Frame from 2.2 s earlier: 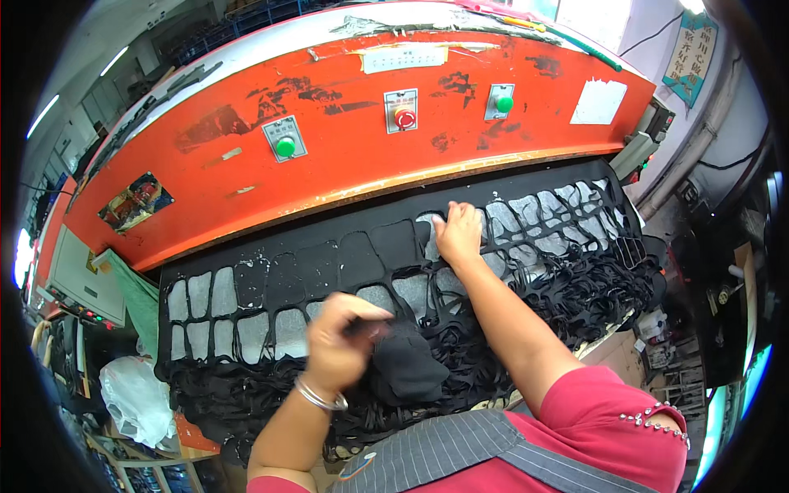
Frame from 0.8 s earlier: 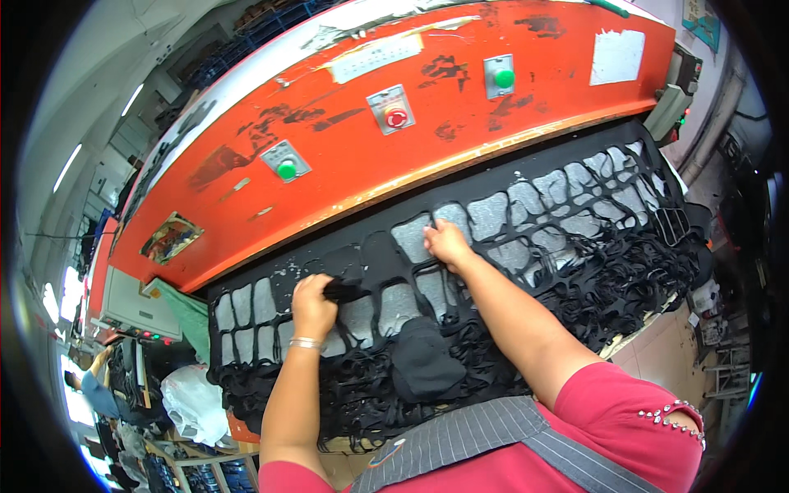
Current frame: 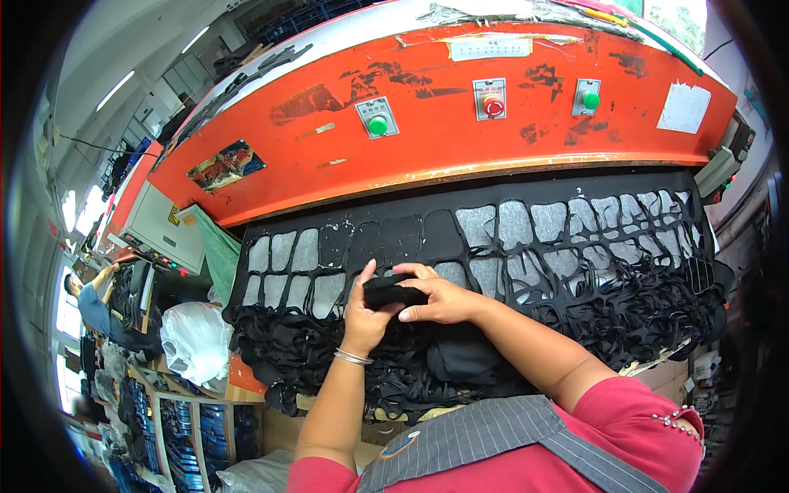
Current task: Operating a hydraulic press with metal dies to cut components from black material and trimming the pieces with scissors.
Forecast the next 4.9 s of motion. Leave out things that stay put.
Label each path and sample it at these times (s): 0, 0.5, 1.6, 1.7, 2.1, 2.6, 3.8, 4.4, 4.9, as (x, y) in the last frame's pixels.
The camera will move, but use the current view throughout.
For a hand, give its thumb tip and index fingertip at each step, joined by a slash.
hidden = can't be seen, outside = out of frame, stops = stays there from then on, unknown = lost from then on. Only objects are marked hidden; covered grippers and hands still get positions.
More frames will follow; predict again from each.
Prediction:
yellow-handled scissors: (599, 15) (599, 15) (599, 15) (599, 15) (599, 15) (599, 15) (599, 15) (577, 47) (553, 81)
stack of black cut pieces: (393, 292) (393, 299) (457, 236) (456, 235) (393, 279) (380, 291) (399, 298) (415, 334) (404, 304)
left hand: (406, 306)/(373, 259) (401, 306)/(384, 302) (453, 234)/(443, 221) (454, 238)/(442, 225) (410, 293)/(405, 281) (402, 308)/(403, 298) (408, 321)/(404, 300) (439, 348)/(437, 328) (397, 327)/(405, 318)
right hand: (403, 320)/(391, 296) (429, 230)/(440, 228) (461, 216)/(448, 211) (465, 205)/(454, 209) (449, 206)/(442, 211) (398, 258)/(406, 243) outside (392, 3)/outside (564, 88)/(553, 91)

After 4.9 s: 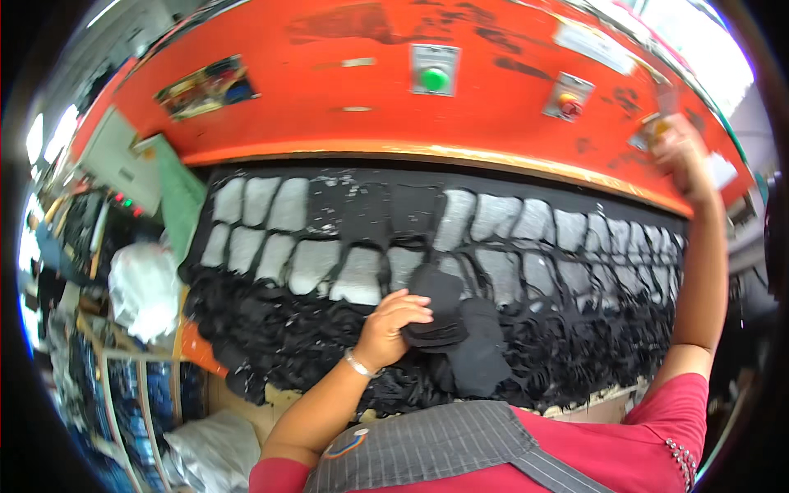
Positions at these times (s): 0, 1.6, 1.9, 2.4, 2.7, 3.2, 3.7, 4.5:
yellow-handled scissors: (662, 121) (560, 321) stops
stack of black cut pieces: (435, 308) (476, 357) (448, 351) stops
stack of black cut pieces: (413, 211) (413, 211) (408, 213) (406, 223) (376, 239) (293, 264) (394, 214) (260, 282)
left hand: (411, 327)/(426, 320) (460, 348)/(444, 291) (381, 241)/(379, 225) (408, 209)/(420, 204) (365, 242)/(365, 241) (283, 276)/(279, 266) (385, 228)/(381, 202) (264, 291)/(254, 271)
right hand: (674, 136)/(652, 126) (459, 210)/(468, 213) (417, 178)/(413, 189) (450, 182)/(431, 198) (436, 195)/(436, 200) (367, 194)/(387, 193) (413, 213)/(406, 199) (413, 198)/(402, 202)

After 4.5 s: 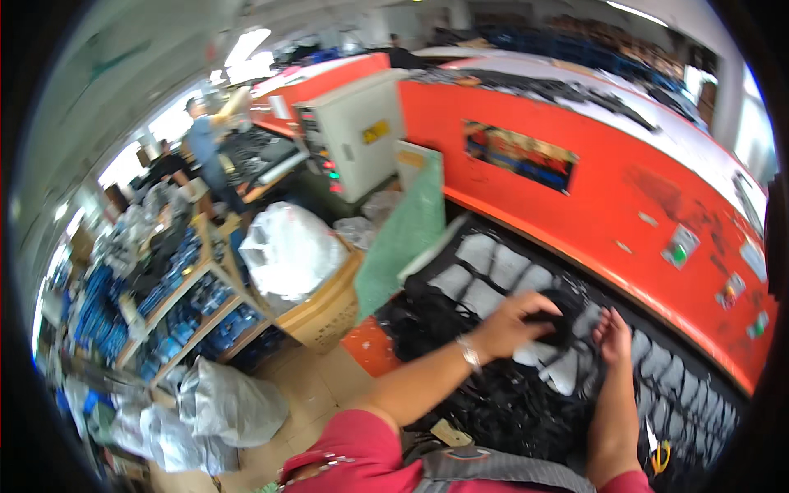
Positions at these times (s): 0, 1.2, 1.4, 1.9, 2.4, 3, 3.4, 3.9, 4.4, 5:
pile of black fabric pieces: (607, 420) (607, 420) (607, 420) (607, 420) (607, 420) (607, 420) (607, 420) (596, 433) stops
stack of black cut pieces: (551, 323) (540, 290) (531, 293) (505, 289) (543, 321) (608, 450) (609, 458) (606, 423) stops
left hand: (546, 331)/(554, 313) (545, 275)/(548, 276) (522, 284)/(526, 288) (495, 295)/(504, 286) (539, 330)/(542, 307) (620, 428)/(618, 430) (619, 431)/(620, 423) (596, 420)/(593, 395) (595, 432)/(597, 394) (582, 447)/(591, 395)
right hand: (613, 308)/(602, 308) (584, 277)/(570, 279) (579, 275)/(568, 278) (580, 275)/(573, 281) (577, 344)/(574, 307) (603, 465)/(602, 453) (600, 476)/(596, 459) (611, 439)/(633, 418) (607, 433)/(605, 417) (584, 452)/(612, 422)

